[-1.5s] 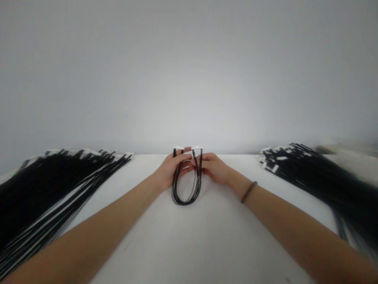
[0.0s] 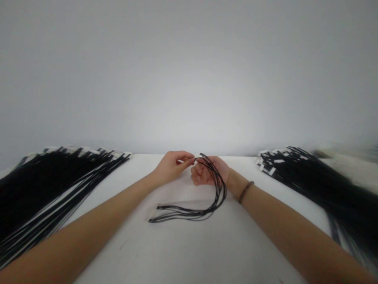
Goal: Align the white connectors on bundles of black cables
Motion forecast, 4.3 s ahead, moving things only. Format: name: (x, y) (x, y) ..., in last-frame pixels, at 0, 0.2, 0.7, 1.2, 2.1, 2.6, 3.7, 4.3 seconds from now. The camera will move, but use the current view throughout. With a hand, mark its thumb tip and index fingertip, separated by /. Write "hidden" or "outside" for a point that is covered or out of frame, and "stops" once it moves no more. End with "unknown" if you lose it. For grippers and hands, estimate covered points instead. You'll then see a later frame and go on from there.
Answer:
black cable bundle with white connectors: (215, 205) (213, 205) (195, 209) (196, 213) (198, 218) (203, 229) (186, 214) (184, 175)
left hand: (195, 160)/(197, 160) (195, 163)/(197, 161) (194, 162)/(195, 165) (194, 164)/(194, 167) (188, 157)/(190, 156) (191, 163)/(197, 161) (185, 146)/(185, 145) (158, 123)/(157, 122)
right hand: (198, 159)/(203, 170) (197, 158)/(202, 171) (196, 167)/(196, 175) (193, 181)/(187, 183) (188, 185)/(180, 180) (186, 170)/(183, 172) (178, 187)/(175, 188) (189, 197)/(185, 199)

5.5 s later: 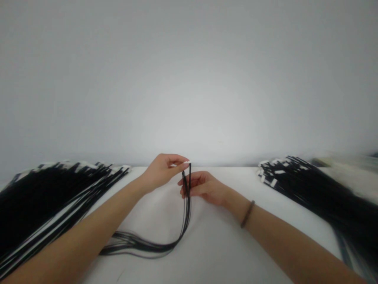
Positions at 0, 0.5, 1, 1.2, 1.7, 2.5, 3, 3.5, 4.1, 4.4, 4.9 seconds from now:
black cable bundle with white connectors: (177, 241) (178, 239) (171, 229) (174, 226) (163, 197) (166, 198) (193, 246) (193, 250) (180, 253) stops
left hand: (189, 164)/(190, 165) (190, 164)/(191, 163) (185, 157)/(186, 156) (175, 149)/(175, 148) (145, 155)/(143, 155) (148, 154)/(147, 155) (176, 173)/(178, 171) (182, 175)/(185, 176) (182, 177)/(186, 177) (182, 177)/(185, 178) (183, 180)/(186, 180)
right hand: (190, 196)/(180, 185) (190, 197)/(182, 190) (167, 210)/(160, 218) (164, 220)/(154, 228) (166, 238)/(160, 241) (163, 228)/(159, 225) (188, 177)/(178, 180) (187, 172)/(177, 180) (186, 177)/(182, 180) (186, 178)/(182, 181) (184, 185)/(185, 186)

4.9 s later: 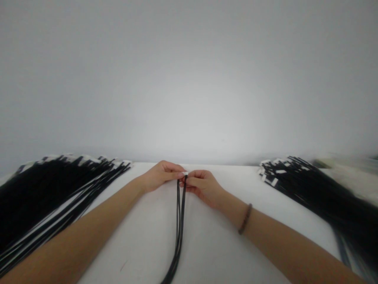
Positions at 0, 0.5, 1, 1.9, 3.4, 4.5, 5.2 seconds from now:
black cable bundle with white connectors: (179, 248) (190, 249) (191, 245) (191, 245) (190, 248) (186, 247) (168, 194)
left hand: (184, 176)/(187, 177) (184, 174)/(190, 175) (185, 175)/(191, 179) (184, 177)/(191, 180) (184, 179)/(188, 183) (188, 181)/(188, 180) (142, 119)/(137, 122)
right hand: (186, 181)/(186, 182) (182, 178)/(182, 181) (182, 178)/(178, 181) (181, 183)/(179, 187) (181, 185)/(181, 188) (179, 189)/(180, 187) (159, 246)/(148, 249)

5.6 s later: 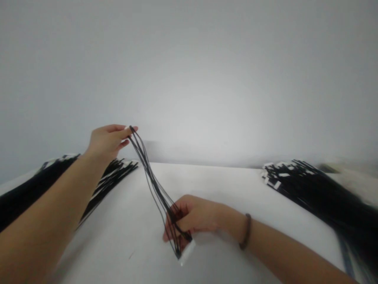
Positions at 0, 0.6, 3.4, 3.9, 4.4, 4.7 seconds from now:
black cable bundle with white connectors: (155, 185) (154, 189) (132, 260) (59, 233) (73, 219) hidden
left hand: (138, 130)/(130, 130) (137, 127)/(126, 125) (151, 205)/(149, 216) (75, 249)/(103, 220) (84, 232)/(107, 223) (135, 220)/(139, 205)
right hand: (171, 237)/(166, 237) (173, 253)/(159, 261) (161, 225)/(155, 232) (175, 204)/(169, 209) (172, 210)/(168, 214) (172, 205)/(159, 202)

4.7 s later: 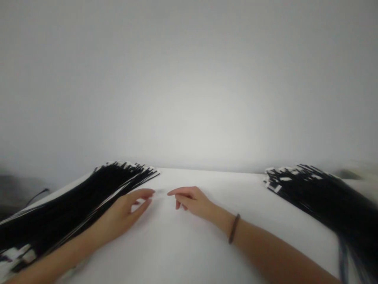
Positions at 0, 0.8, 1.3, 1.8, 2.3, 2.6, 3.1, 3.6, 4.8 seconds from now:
left hand: (152, 205)/(155, 197) (162, 217)/(165, 207) (156, 215)/(166, 202) (161, 216)/(170, 212) (161, 216)/(170, 211) (163, 221)/(170, 209) (159, 217)/(168, 209) (156, 216)/(167, 206) unknown
right hand: (177, 198)/(168, 195) (166, 221)/(152, 221) (166, 213)/(149, 213) (169, 213)/(158, 231) (170, 214)/(154, 221) (171, 215)/(155, 221) (169, 216)/(155, 217) (172, 217)/(154, 214) (321, 217)/(328, 217)

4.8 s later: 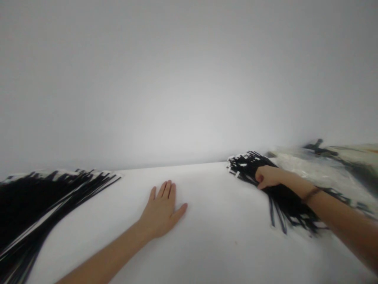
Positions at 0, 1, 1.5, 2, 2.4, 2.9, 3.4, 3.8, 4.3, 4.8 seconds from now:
black cable bundle with white connectors: (269, 195) (185, 206) (167, 209) (176, 194) (198, 160) (195, 186) (192, 192) (185, 194) (184, 203) (190, 198)
right hand: (261, 186)/(264, 186) (184, 169)/(183, 173) (181, 167)/(179, 169) (127, 272)/(131, 247) (180, 173)/(179, 173) (186, 166)/(185, 159) (187, 159)/(185, 162) (190, 158)/(189, 159) (186, 166)/(184, 165) (187, 162)/(186, 165)

